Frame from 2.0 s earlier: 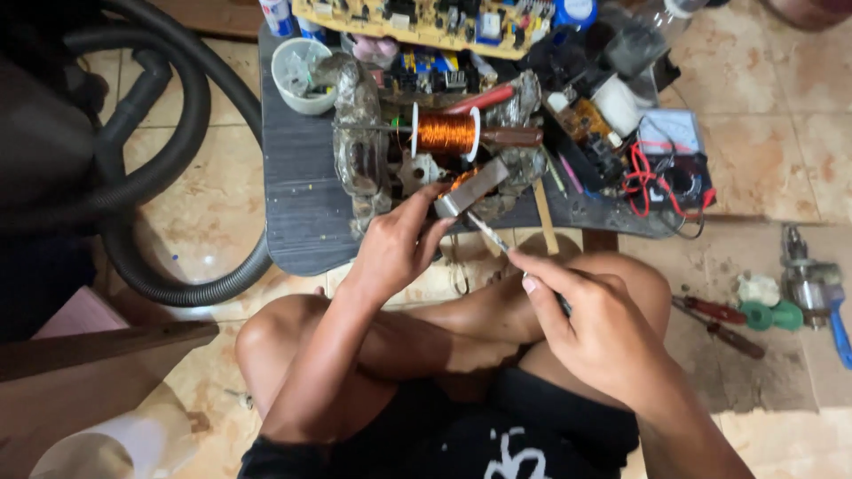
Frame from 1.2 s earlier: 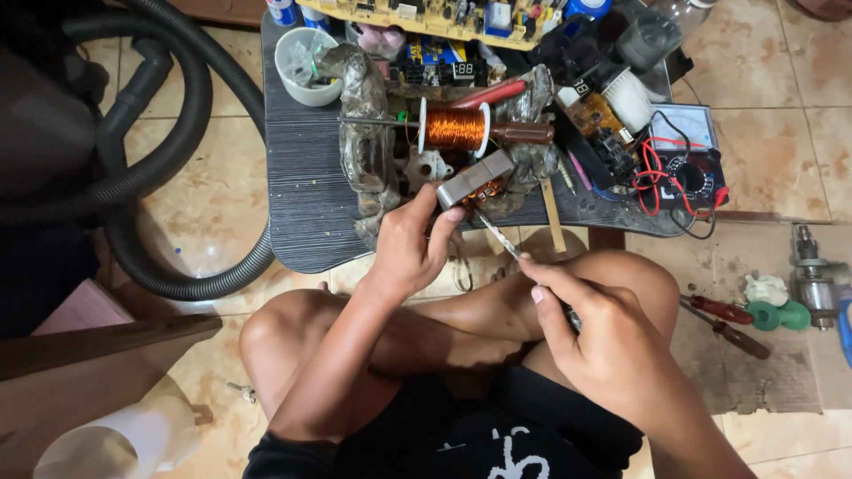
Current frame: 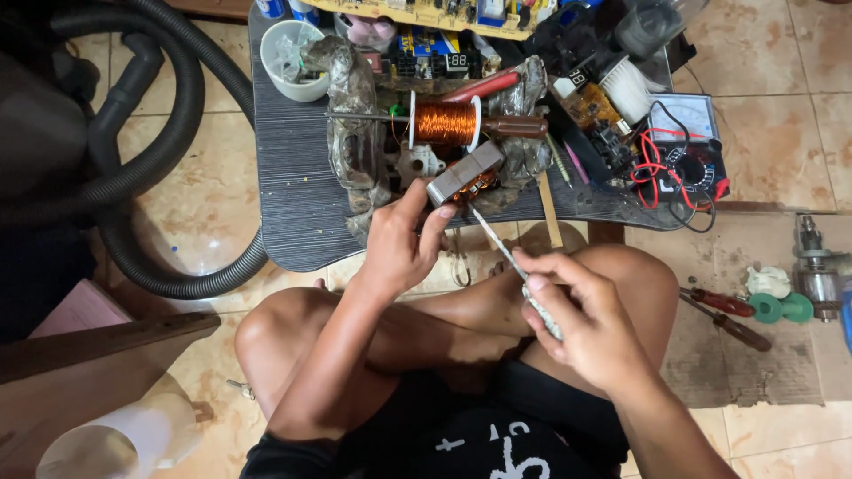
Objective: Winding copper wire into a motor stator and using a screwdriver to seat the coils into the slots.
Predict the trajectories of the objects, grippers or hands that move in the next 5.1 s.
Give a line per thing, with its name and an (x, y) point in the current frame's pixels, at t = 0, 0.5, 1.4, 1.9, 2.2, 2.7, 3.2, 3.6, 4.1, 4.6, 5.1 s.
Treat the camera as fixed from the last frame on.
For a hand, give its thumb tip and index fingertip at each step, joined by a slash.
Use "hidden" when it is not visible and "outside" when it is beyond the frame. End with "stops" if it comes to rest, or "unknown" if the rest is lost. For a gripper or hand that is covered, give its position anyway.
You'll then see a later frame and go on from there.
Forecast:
square metal motor stator with copper coils: (466, 174) (466, 171) (464, 182) (461, 171) (461, 174) (406, 158) (442, 167) (457, 190) (410, 167) (485, 224) (472, 217)
screwdriver with mottled grey-white handle: (519, 273) (531, 275) (517, 266) (500, 271) (505, 267) (530, 247) (466, 180) (437, 173) stops
left hand: (445, 208)/(441, 201) (451, 204)/(441, 213) (446, 214)/(443, 195) (442, 205)/(440, 203) (460, 217)/(428, 202) (406, 203)/(402, 169) (436, 216)/(442, 176) (434, 231)/(451, 193) (392, 215)/(417, 176) (445, 263)/(458, 185) (421, 266)/(450, 152)
right hand: (535, 286)/(512, 264) (553, 277)/(525, 256) (527, 299)/(516, 260) (503, 298)/(501, 267) (508, 302)/(505, 267) (534, 284)/(539, 244) (463, 208)/(472, 214) (521, 240)/(557, 157) (466, 242)/(488, 208) (498, 222)/(500, 208) (518, 216)/(498, 213)

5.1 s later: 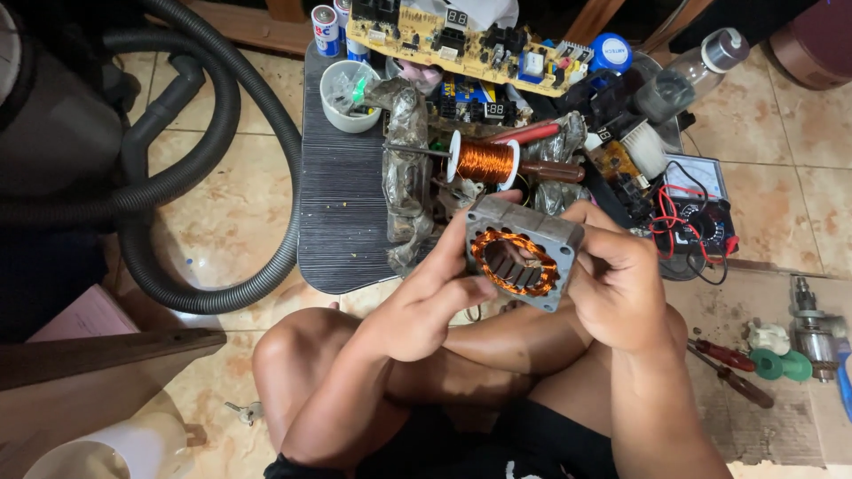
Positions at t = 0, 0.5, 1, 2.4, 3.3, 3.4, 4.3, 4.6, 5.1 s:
square metal motor stator with copper coils: (522, 255) (527, 259) (518, 266) (516, 279) (503, 291) (507, 292) (503, 288) (502, 285) (492, 262)
left hand: (479, 296)/(512, 197) (482, 293)/(512, 203) (475, 291)/(475, 217) (490, 297)/(485, 262) (484, 279)/(499, 257) (490, 279)/(500, 253) (495, 284)/(509, 252) (492, 271)/(501, 249) (485, 249)/(484, 237)
right hand: (557, 258)/(541, 254) (540, 270)/(532, 260) (543, 276)/(539, 251) (528, 287)/(527, 243) (544, 279)/(536, 262) (525, 265)/(528, 256) (525, 273)/(529, 268) (538, 265)/(541, 262) (496, 288)/(498, 253)

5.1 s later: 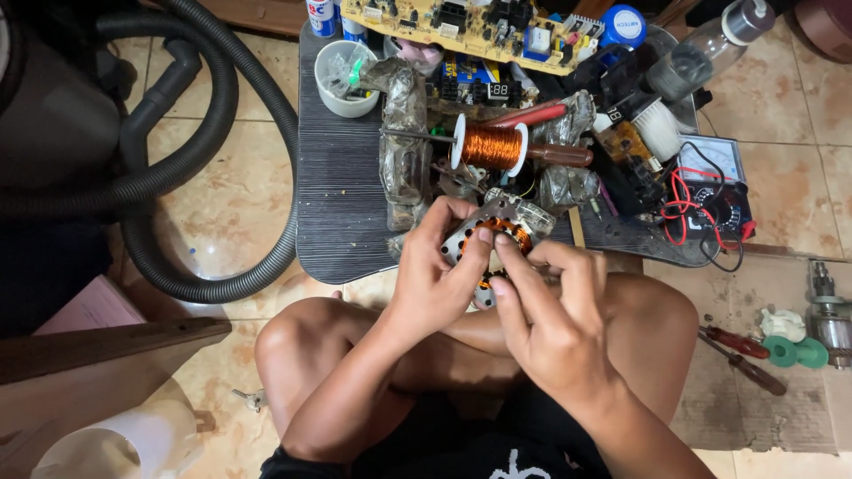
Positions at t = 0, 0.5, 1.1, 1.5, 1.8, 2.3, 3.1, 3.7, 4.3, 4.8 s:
square metal motor stator with copper coils: (493, 250) (478, 238) (500, 243) (518, 255) (527, 256) (530, 268) (515, 254) (524, 272) (530, 280) (511, 279)
left hand: (486, 236)/(484, 224) (454, 220)/(472, 211) (460, 223)/(497, 217) (474, 231)/(503, 244) (488, 233)/(519, 221) (484, 256)/(507, 216) (474, 251)/(507, 215) (478, 259)/(516, 217) (476, 272)/(520, 224) (474, 264)/(507, 227)
right hand: (498, 277)/(499, 240) (577, 277)/(597, 254) (505, 224)/(517, 242) (497, 227)/(531, 237) (515, 230)/(535, 233) (518, 244)/(544, 245) (497, 243)/(522, 251) (524, 245)/(526, 251) (519, 257)/(532, 263) (497, 262)/(499, 249)

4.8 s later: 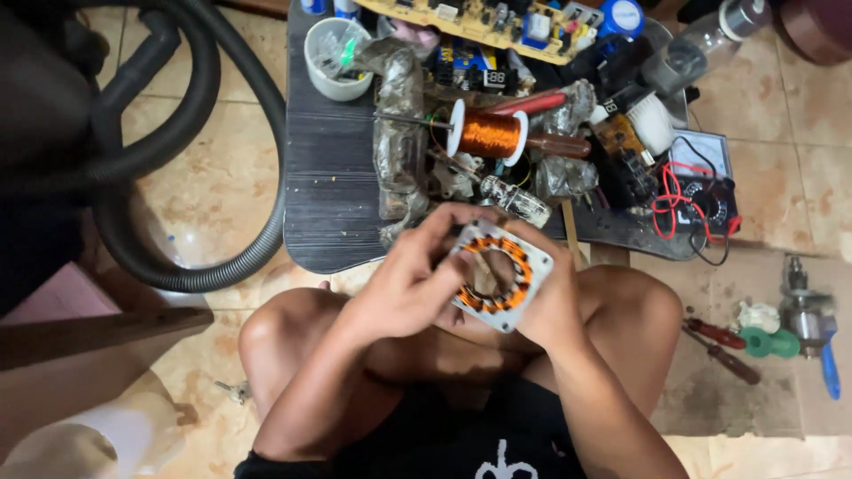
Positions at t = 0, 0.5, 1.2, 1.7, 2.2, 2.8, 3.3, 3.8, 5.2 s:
square metal motor stator with copper coils: (497, 274) (466, 240) (464, 223) (457, 220) (447, 195) (453, 208) stops
screwdriver with mottled grey-white handle: (490, 188) (475, 189) (552, 288) (539, 282) (515, 283) stops
left hand: (460, 260)/(494, 222) (431, 220)/(455, 197) (468, 236)/(452, 196) (476, 244)/(433, 175) (443, 210)/(419, 172) (443, 222)/(427, 175) (448, 219)/(427, 172) (447, 220)/(429, 172) (445, 218)/(428, 179)
right hand: (483, 257)/(484, 243) (513, 239)/(500, 194) (584, 320)/(578, 289) (541, 307)/(566, 284) (512, 309)/(516, 271) stops

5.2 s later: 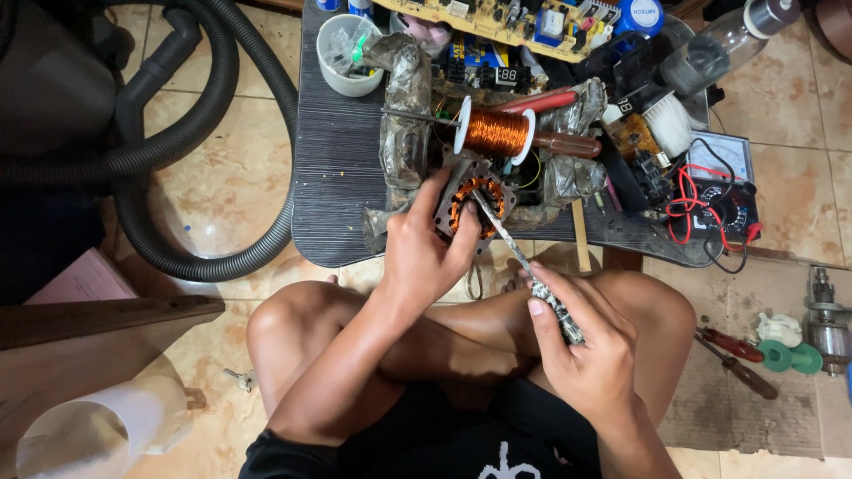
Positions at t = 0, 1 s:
screwdriver with mottled grey-white handle: (532, 275) (567, 285)
left hand: (467, 212)/(451, 173) (469, 227)/(468, 169)
right hand: (534, 303)/(536, 267) (579, 317)/(560, 268)

